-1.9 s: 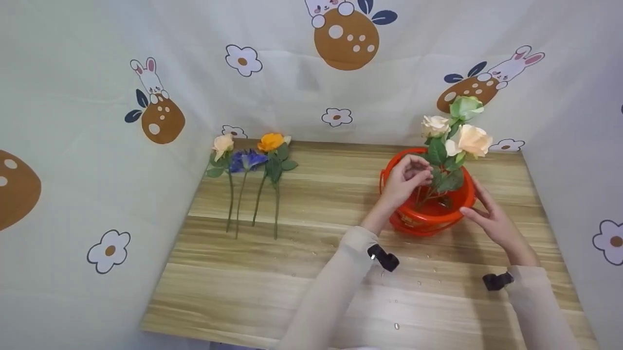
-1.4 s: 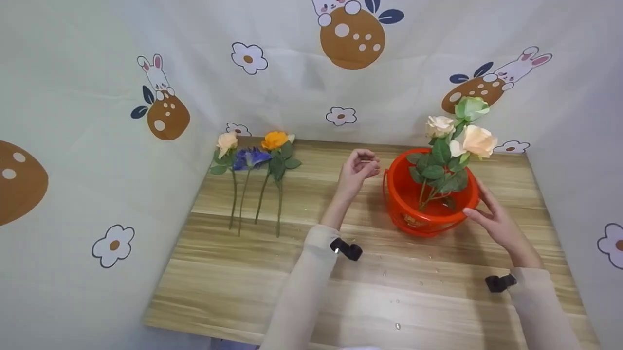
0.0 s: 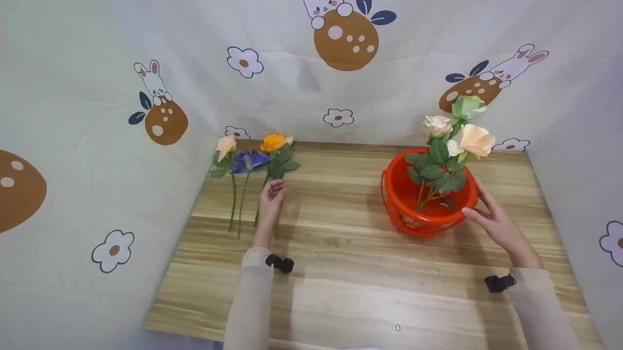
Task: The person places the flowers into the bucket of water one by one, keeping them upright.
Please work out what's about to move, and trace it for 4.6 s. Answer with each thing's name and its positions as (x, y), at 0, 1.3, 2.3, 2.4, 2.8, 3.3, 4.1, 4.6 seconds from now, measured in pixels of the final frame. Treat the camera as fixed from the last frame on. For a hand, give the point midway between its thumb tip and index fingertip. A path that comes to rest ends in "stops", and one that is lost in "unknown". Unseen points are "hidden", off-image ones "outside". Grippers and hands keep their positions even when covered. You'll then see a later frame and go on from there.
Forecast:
orange rose: (276, 165) hidden (275, 165) (275, 165) (277, 158) (278, 143) (307, 156) (335, 168)

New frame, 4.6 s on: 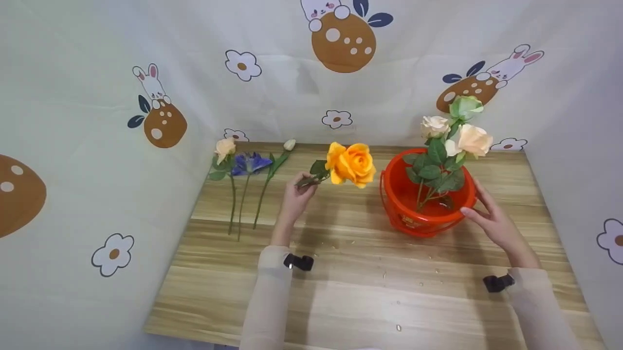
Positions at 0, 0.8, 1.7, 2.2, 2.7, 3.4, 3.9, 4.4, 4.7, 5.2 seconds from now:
orange rose: (334, 169) (368, 171) (427, 157) (455, 144) (466, 143) (478, 142) (482, 148) (490, 162) stops
left hand: (313, 185) (342, 174) (393, 157) (417, 170) unknown

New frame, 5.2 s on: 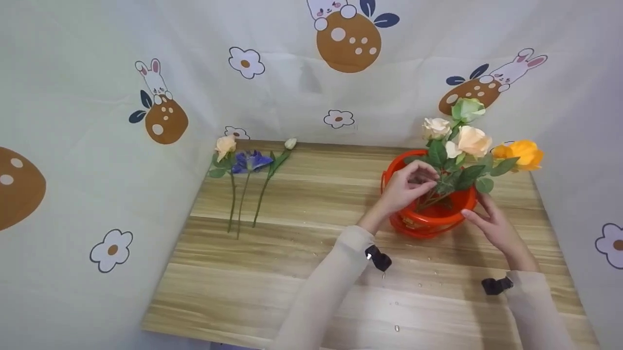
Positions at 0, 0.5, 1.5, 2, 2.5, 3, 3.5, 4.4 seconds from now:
white tulip: (271, 173) (271, 173) (271, 173) (271, 173) (271, 174) (276, 175) (277, 175) (291, 167)
left hand: (431, 181) (397, 165) (294, 168) (263, 181) (258, 190) (267, 192) (270, 194) (286, 184)

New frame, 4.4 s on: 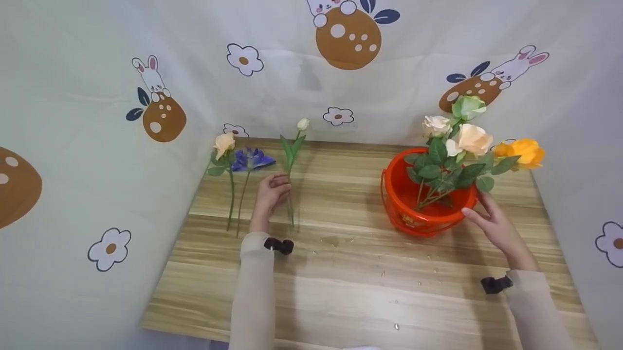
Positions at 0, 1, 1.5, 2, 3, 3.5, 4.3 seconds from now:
white tulip: (290, 165) (304, 141) (318, 131) (338, 122) (375, 116) (393, 116) (405, 120)
left hand: (285, 182) (300, 164) (314, 158) (333, 151) (368, 149) (386, 148) (399, 150)

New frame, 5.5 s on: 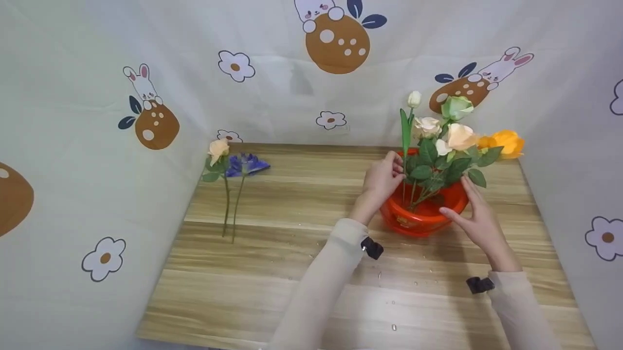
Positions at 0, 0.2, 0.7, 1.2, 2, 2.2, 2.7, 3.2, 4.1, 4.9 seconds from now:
left hand: (399, 172) (400, 173) (400, 170) (365, 166) (311, 162) (296, 162) (258, 169) (235, 184) (238, 198) (248, 195)

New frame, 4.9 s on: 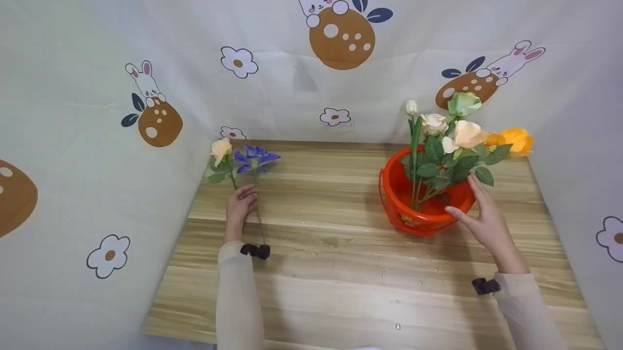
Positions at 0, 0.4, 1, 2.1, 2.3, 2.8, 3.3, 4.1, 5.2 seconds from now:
blue iris: (255, 168) (252, 156) (252, 140) (274, 134) (286, 139) (324, 140) (365, 124) (420, 128) (398, 150)
left hand: (251, 192) (252, 182) (256, 165) (277, 161) (286, 162) (313, 163) (350, 147) (405, 159) (374, 157)

